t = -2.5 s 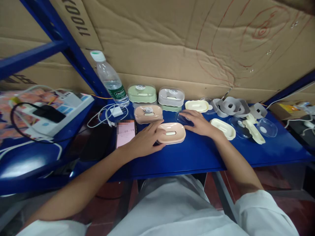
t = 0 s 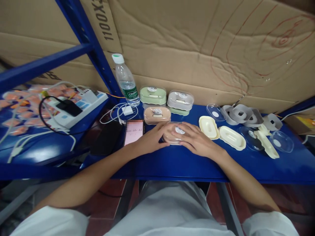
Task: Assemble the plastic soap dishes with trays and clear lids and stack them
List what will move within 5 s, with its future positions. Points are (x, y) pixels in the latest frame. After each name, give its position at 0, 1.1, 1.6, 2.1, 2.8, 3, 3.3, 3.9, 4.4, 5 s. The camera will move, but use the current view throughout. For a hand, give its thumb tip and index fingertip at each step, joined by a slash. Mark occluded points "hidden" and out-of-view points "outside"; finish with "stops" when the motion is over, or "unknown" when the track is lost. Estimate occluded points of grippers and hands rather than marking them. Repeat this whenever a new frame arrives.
pink soap dish: (176, 134) (183, 119) stops
clear lid with sticker: (177, 132) (182, 116) stops
cream oval tray: (209, 128) (209, 128) (208, 128) (196, 143) (184, 137) (180, 137) (173, 145) (178, 150) (183, 151) (184, 147)
gray slotted soap dish: (241, 114) (241, 114) (241, 114) (241, 114) (241, 110) (215, 107) (190, 135) (181, 138) (182, 141) (182, 138)
left hand: (171, 144)/(177, 124) (158, 123)/(158, 117) (161, 124)/(162, 116) (172, 152)/(181, 144) (174, 135)/(171, 139) (171, 129)/(171, 129) (170, 135)/(169, 127) (170, 153)/(179, 135) (171, 155)/(177, 141) (170, 148)/(175, 141)
right hand: (182, 142)/(172, 133) (190, 124)/(188, 115) (201, 118)/(205, 112) (192, 152)/(183, 145) (230, 110)/(233, 111) (221, 116)/(224, 116) (200, 120)/(196, 123) (190, 133)/(185, 124) (210, 119)/(208, 113) (202, 126)/(203, 125)

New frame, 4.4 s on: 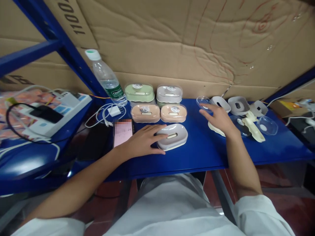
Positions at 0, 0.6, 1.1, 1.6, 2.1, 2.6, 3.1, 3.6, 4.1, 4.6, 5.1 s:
cream oval tray: (174, 146) (173, 143) (171, 144) (170, 141) (171, 135) (171, 135) (171, 134) hidden hidden hidden hidden
gray slotted soap dish: (172, 136) (171, 134) (171, 134) (171, 132) (171, 134) (171, 135) (172, 134) (170, 132) (171, 131) (165, 121) (150, 109)
clear lid with sticker: (205, 104) (205, 104) (205, 104) (205, 104) (205, 104) (207, 98) (174, 129) (172, 128) (172, 129) (166, 117) (150, 105)
left hand: (164, 152)/(168, 137) (162, 145)/(167, 138) (162, 146)/(168, 137) (162, 144)/(163, 142) (164, 145)/(166, 143) (162, 145)/(169, 131) (162, 143)/(169, 127) (162, 141)/(165, 128) (163, 140)/(164, 125) (157, 131)/(155, 113) (145, 117)/(139, 101)
right hand: (199, 112)/(196, 106) (191, 119)/(193, 118) (181, 142)/(179, 141) (178, 141)/(175, 139) (179, 137)/(177, 137) (215, 97)/(210, 98) (183, 117)/(181, 120) (175, 140)/(171, 124) (173, 140)/(171, 123) (179, 134)/(177, 111) (178, 128)/(175, 113)

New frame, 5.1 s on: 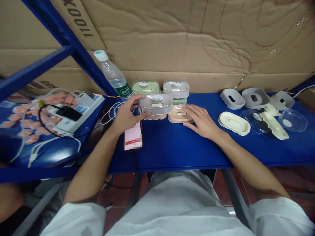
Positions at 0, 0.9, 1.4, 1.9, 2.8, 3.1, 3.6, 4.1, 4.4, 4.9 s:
clear lid with sticker: (156, 101) (152, 100) (153, 101) (153, 100) (150, 100) stops
cream oval tray: (234, 123) (234, 123) (223, 123) (217, 119) (186, 136) (179, 138) (179, 135) (180, 132) (181, 133) (182, 131)
gray slotted soap dish: (232, 99) (232, 99) (232, 99) (232, 99) (209, 113) (187, 128) (182, 132) stops
clear lid with sticker: (293, 121) (293, 121) (293, 121) (293, 121) (293, 121) (293, 121) (293, 121) (293, 121) (293, 121) (269, 116)
cream oval tray: (275, 126) (275, 126) (275, 126) (275, 126) (275, 126) (275, 126) (275, 126) (272, 125) (263, 122) (250, 120)
left hand: (152, 114)/(145, 98) (150, 116)/(142, 95) (150, 113)/(152, 103) (153, 118)/(158, 110) (177, 144)/(175, 143) (174, 140)/(178, 131) (173, 143)/(180, 135) stops
right hand: (184, 124)/(182, 108) (190, 119)/(186, 104) (217, 128)/(210, 113) (212, 127)/(210, 111) (209, 121)/(207, 116) (190, 140)/(185, 131) (184, 146)/(175, 136) (271, 123)/(280, 119) (258, 126)/(262, 121) (258, 119)/(259, 113)

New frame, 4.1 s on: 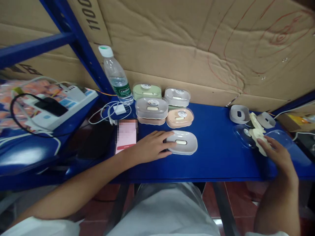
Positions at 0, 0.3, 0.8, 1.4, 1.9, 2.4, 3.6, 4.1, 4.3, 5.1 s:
gray slotted soap dish: (182, 142) (182, 142) (183, 141) (183, 142) (185, 143) (185, 143) (180, 113) stops
clear lid with sticker: (279, 138) (279, 138) (261, 133) (232, 125) (186, 140) (185, 140) (181, 108) stops
cream oval tray: (259, 141) (253, 138) (242, 134) (242, 134) (242, 134) (242, 134) (242, 134) (241, 132) (226, 135) (178, 157)
clear lid with sticker: (246, 136) (246, 136) (246, 136) (246, 136) (246, 136) (246, 136) (246, 136) (246, 136) (234, 130) (221, 137)
left hand: (171, 151)/(177, 144) (171, 151)/(176, 145) (171, 150)/(177, 144) (172, 151)/(177, 143) (173, 155)/(179, 131) (173, 151)/(179, 133) (150, 118)/(147, 104) (160, 139)/(166, 128) (176, 152)/(184, 143) (169, 171)/(174, 164)
right hand: (259, 139)/(266, 136) (249, 141)/(252, 136) (249, 134)/(249, 129) (246, 141)/(247, 136) (199, 137)/(198, 130) (193, 154)/(193, 132) (184, 122)/(188, 100) (230, 135)/(237, 125) (221, 145)/(221, 134) (227, 147)/(225, 138)

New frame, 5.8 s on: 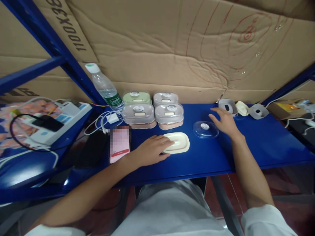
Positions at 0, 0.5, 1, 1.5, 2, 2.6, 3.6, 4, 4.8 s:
cream oval tray: (175, 142) (174, 143) (174, 145) (176, 152) (175, 143) hidden hidden hidden hidden
gray slotted soap dish: (227, 107) (226, 108) (205, 123) (179, 142) (176, 142) (176, 144) (158, 109) (137, 94) (136, 94)
clear lid with sticker: (205, 129) (205, 129) (205, 129) (205, 129) (202, 130) (176, 140) (157, 103) (136, 90) (136, 89)
left hand: (169, 153)/(174, 145) (167, 155)/(171, 148) (166, 154)/(168, 151) (168, 152)/(173, 141) (167, 154)/(168, 146) (171, 159)/(173, 129) (153, 123)/(150, 97) (137, 103)/(133, 85) (164, 144)/(168, 142)
right hand: (209, 116)/(209, 110) (217, 118)/(217, 110) unknown

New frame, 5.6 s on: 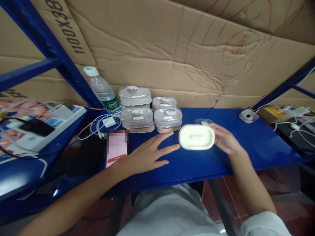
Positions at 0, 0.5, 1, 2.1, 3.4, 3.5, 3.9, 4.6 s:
cream oval tray: (196, 137) (172, 149) (171, 147) (173, 146) (176, 150) (174, 152) (176, 150) hidden
gray slotted soap dish: (249, 116) (249, 116) (249, 116) (248, 115) (203, 140) (190, 144) (177, 150) (175, 150)
clear lid with sticker: (204, 122) (203, 125) (191, 138) (201, 127) (201, 127) (201, 127) (201, 127) (172, 148)
left hand: (166, 159)/(178, 148) (163, 166)/(170, 155) (163, 159)/(171, 137) (164, 156)/(168, 154) (167, 159)/(170, 155) (167, 160)/(173, 151) (166, 163)/(175, 154) (169, 162)/(173, 138)
right hand: (210, 127)/(204, 127) (201, 129)/(204, 118) (194, 148)/(191, 131) (235, 115)/(241, 116) (204, 151)/(201, 140) (192, 156)/(189, 145) (182, 164)/(173, 151) (181, 159)/(176, 146)

